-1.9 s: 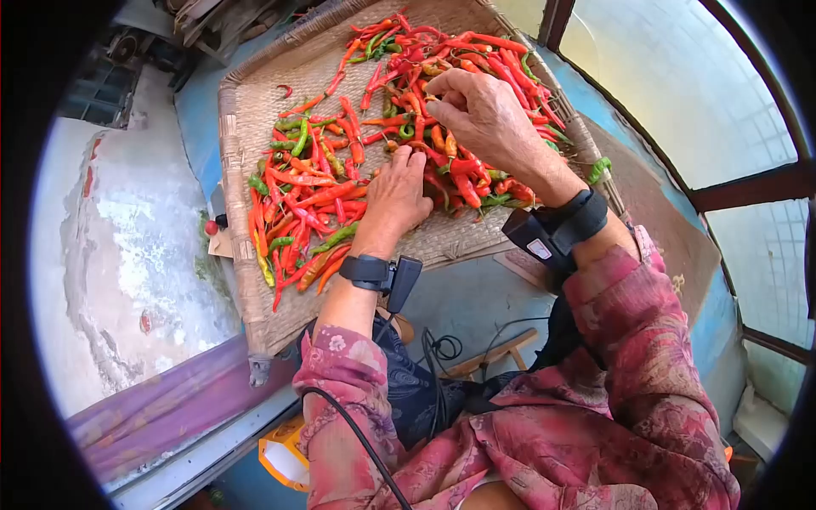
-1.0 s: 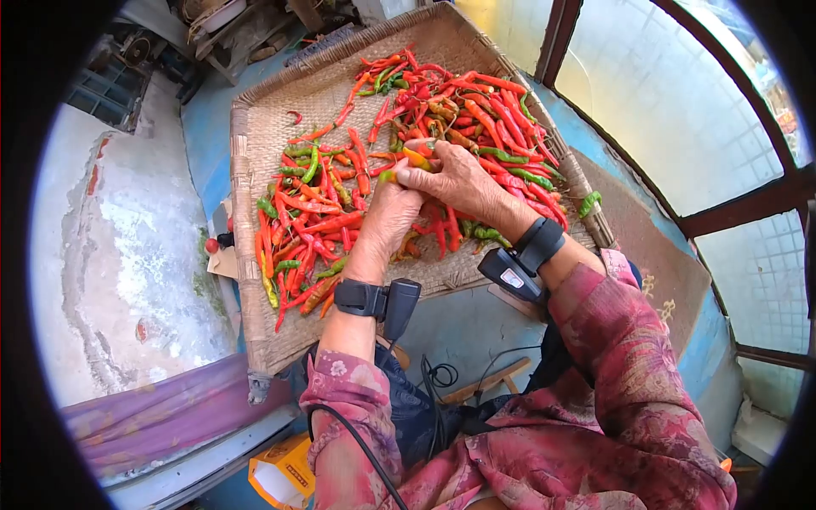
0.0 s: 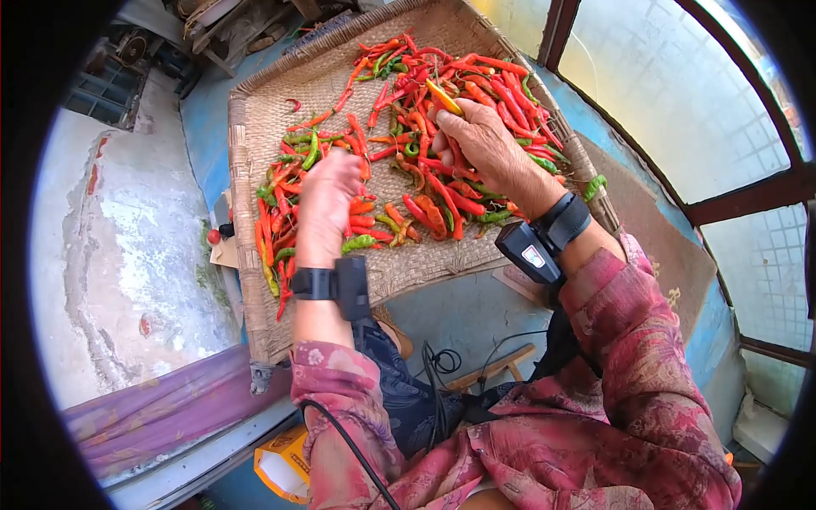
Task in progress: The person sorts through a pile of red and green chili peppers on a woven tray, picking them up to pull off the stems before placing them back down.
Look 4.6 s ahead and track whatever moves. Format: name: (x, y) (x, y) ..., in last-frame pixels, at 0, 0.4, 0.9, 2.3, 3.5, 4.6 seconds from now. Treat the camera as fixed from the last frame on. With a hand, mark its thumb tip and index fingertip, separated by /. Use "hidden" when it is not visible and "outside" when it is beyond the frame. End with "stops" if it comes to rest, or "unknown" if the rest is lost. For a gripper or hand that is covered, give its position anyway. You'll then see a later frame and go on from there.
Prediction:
yellow-orange chili pepper: (445, 98) (436, 108) (429, 121) (436, 118) hidden hidden
small bunch of red chili peppers: hidden hidden hidden hidden (445, 175) (418, 173)
left hand: (336, 148)/(349, 154) (419, 187)/(407, 193) (262, 162)/(268, 159) (346, 147)/(336, 146) (455, 182)/(423, 171) (437, 171)/(423, 138)
right hand: (439, 116)/(433, 125) (434, 122)/(433, 138) (415, 138)/(426, 157) (437, 125)/(428, 125) (439, 127)/(439, 132) (405, 151)/(407, 157)

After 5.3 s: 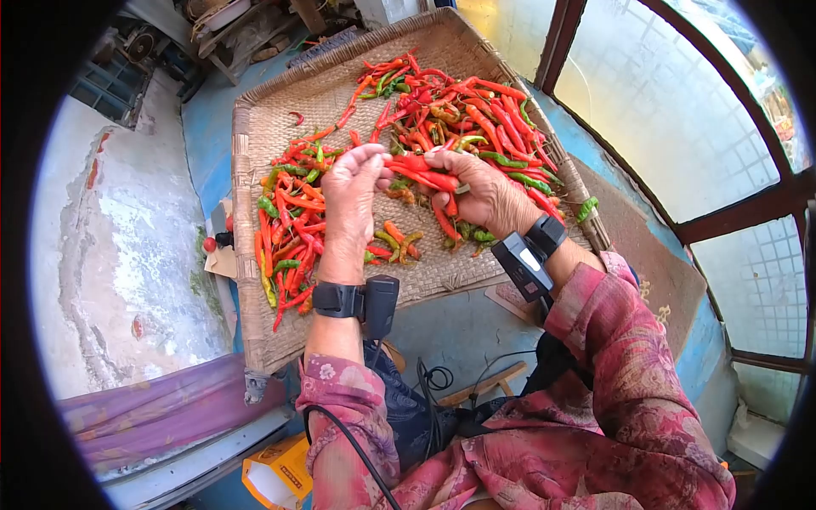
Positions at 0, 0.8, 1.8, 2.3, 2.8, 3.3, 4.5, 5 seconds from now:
small bunch of red chili peppers: (425, 173) (431, 168) (440, 174) (437, 169) (418, 199) (449, 163) (389, 147) hidden
curved olive-green chili pepper: (469, 140) (467, 138) (467, 137) (449, 128) (377, 150) hidden hidden hidden
left hand: (378, 156)/(382, 148) (399, 153)/(404, 152) (388, 168)/(389, 172) (303, 174)/(313, 177) (385, 165)/(395, 163) (278, 176)/(260, 176) (375, 174)/(371, 192) (403, 196)/(410, 179)
right hand: (431, 154)/(425, 159) (424, 151)/(426, 156) (425, 157)/(422, 152) (427, 150)/(422, 151) (408, 185)/(398, 184) (444, 140)/(436, 147) (452, 123)/(427, 137) (471, 113)/(447, 128)

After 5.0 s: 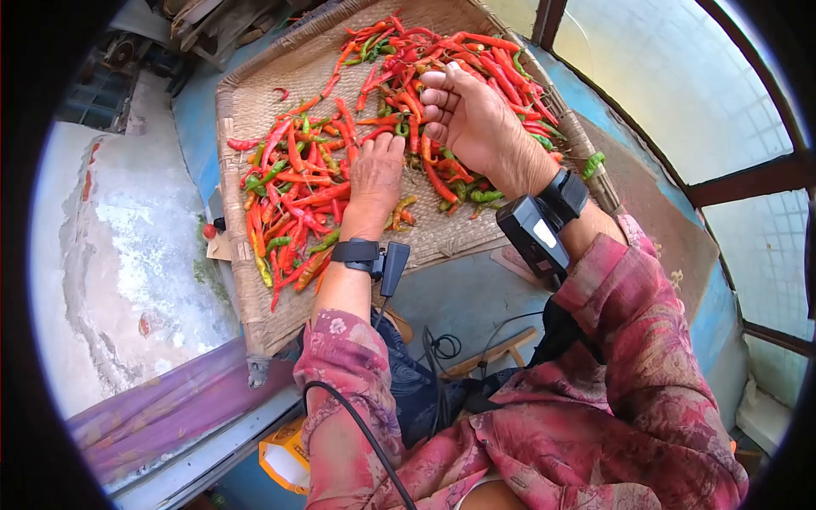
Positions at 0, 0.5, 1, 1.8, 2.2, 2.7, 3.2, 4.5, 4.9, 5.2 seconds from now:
small green chili pepper: hidden (374, 138) (405, 140) (414, 127) (416, 123) (396, 148) (401, 131) (423, 117) (398, 133) (412, 124)
orange chili pepper: (385, 199) (385, 199) (385, 199) (373, 162) (366, 141) (371, 124) (371, 107) (413, 79) (373, 109) (394, 100)
pointed red chili pepper: hidden hidden hidden hidden (373, 196) (384, 187) (384, 209) stops
left hand: (392, 160)/(399, 142) (385, 141)/(386, 133) (313, 150)/(313, 139) (396, 211)/(408, 199) (370, 153)/(362, 143) (375, 139)/(369, 119) (353, 128)/(358, 127) (297, 142)/(294, 138) (368, 130)/(383, 142) (261, 145)/(266, 146)
right hand: (453, 64)/(427, 82) (418, 97)/(412, 109) (395, 131)/(401, 144) (407, 107)/(414, 123) (415, 102)/(413, 115) (383, 149)/(393, 161) (391, 135)/(399, 146) (405, 108)/(408, 121) (372, 144)/(374, 157) (389, 129)/(394, 145)

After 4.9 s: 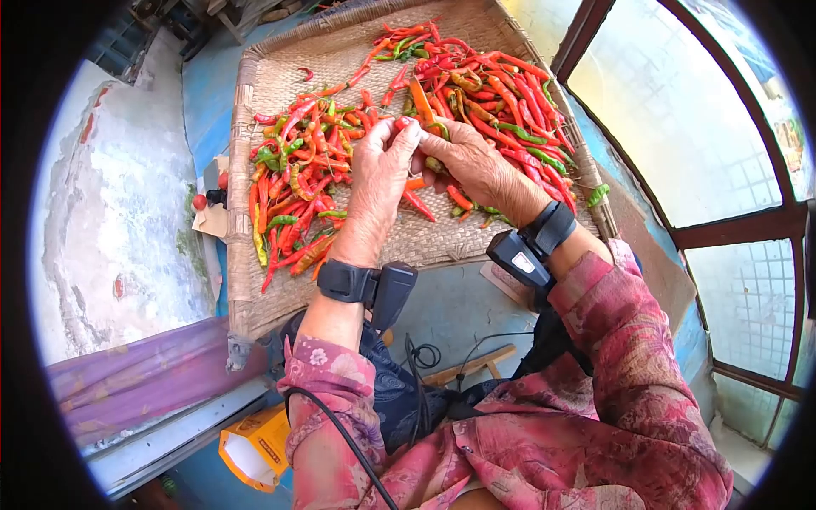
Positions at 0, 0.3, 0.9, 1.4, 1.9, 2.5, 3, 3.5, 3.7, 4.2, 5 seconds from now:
orange chili pepper: (422, 103) (445, 99) (324, 127) hidden hidden hidden hidden hidden hidden hidden hidden
pointed red chili pepper: (418, 205) (418, 205) (418, 205) (418, 205) (418, 205) (418, 205) (384, 153) hidden hidden hidden hidden
short orange chili pepper: (416, 184) (416, 184) (416, 184) (416, 184) (416, 184) (416, 184) (404, 133) (395, 132) (363, 123) hidden hidden
bunch of red and orange chili peppers: hidden hidden hidden hidden hidden hidden hidden hidden hidden (523, 100) (442, 103)
left hand: (414, 122)/(422, 137) (295, 114)/(297, 117) (303, 104)/(313, 107) (450, 179)/(445, 153) (341, 136)/(336, 125) (409, 189)/(410, 180) (395, 146)/(399, 145) (415, 144)/(411, 152) (386, 119)/(385, 138) (322, 132)/(296, 113) (415, 112)/(426, 124)
right hand: (415, 136)/(411, 150) (432, 126)/(430, 143) (417, 161)/(421, 172) (435, 128)/(417, 156) (447, 110)/(427, 124) (484, 88)/(458, 106) (415, 156)/(421, 169) (411, 155)/(414, 173) (423, 155)/(420, 160) (501, 112)/(523, 74) (445, 130)/(440, 126)

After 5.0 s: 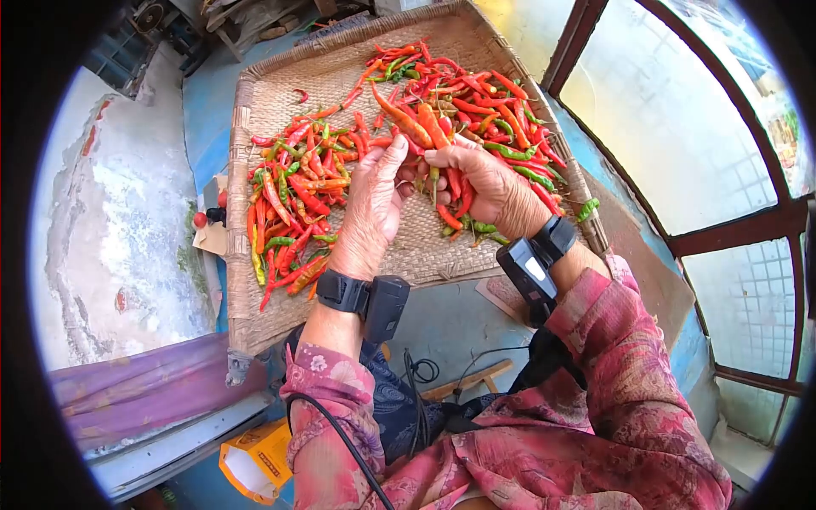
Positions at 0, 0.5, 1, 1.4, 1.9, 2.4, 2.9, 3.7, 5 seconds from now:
bunch of red and orange chili peppers: (427, 127) (447, 127) (415, 141) (437, 122) (401, 164) (405, 158) (420, 167) (437, 150) (360, 128)
long red chili pepper: (408, 140) (397, 163) hidden hidden hidden hidden hidden hidden hidden
long orange-red chili pepper: hidden hidden hidden (420, 106) (360, 128) (336, 135) (316, 141) hidden (283, 157)
left hand: (401, 137)/(413, 148) (369, 129)/(372, 149) (401, 144)/(406, 160) (342, 143)/(345, 147) (379, 144)/(386, 154) (398, 157)/(402, 162) (289, 139)/(293, 143) (288, 136)/(270, 130) (366, 147)/(361, 152)
right hand: (430, 154)/(426, 150) (432, 147)/(430, 146) (403, 172)/(399, 173) (429, 143)/(421, 155) (388, 191)/(392, 193) (390, 177)/(398, 187) (397, 181)/(400, 190) (419, 159)/(414, 167) (468, 98)/(440, 117)

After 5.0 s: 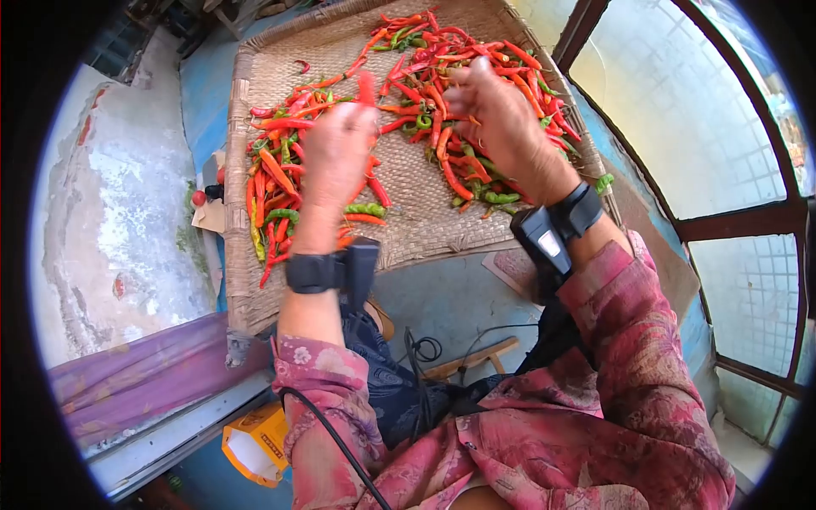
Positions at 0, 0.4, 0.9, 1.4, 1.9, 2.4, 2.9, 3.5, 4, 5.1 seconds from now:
handful of red and green chili peppers: hidden (520, 98) (507, 101) (519, 85) (509, 68) (513, 66) (516, 49) (521, 51) (464, 72) (454, 91)
large red chili pepper: hidden hidden hidden (526, 131) (498, 124) (363, 79) (299, 135) stops
tapered orange-red chili pepper: hidden hidden hidden hidden hidden hidden (435, 103) (415, 137) (347, 143) hidden
left hand: (372, 111)/(367, 117) (427, 151)/(421, 143) (447, 169)/(441, 159) (449, 161)/(444, 153) (479, 128)/(471, 116) (362, 103)/(365, 106) (438, 118)/(420, 97) (398, 92)/(405, 100) (313, 94)/(327, 99) (396, 118)/(392, 114)
right hand: (483, 61)/(452, 82) (487, 136)/(494, 96) (491, 122)/(483, 90) (515, 76)/(514, 71) (502, 61)/(492, 59) (508, 49)/(502, 57) (511, 25)/(489, 32) (528, 28)/(509, 30) (470, 64)/(473, 96) (448, 94)/(442, 116)

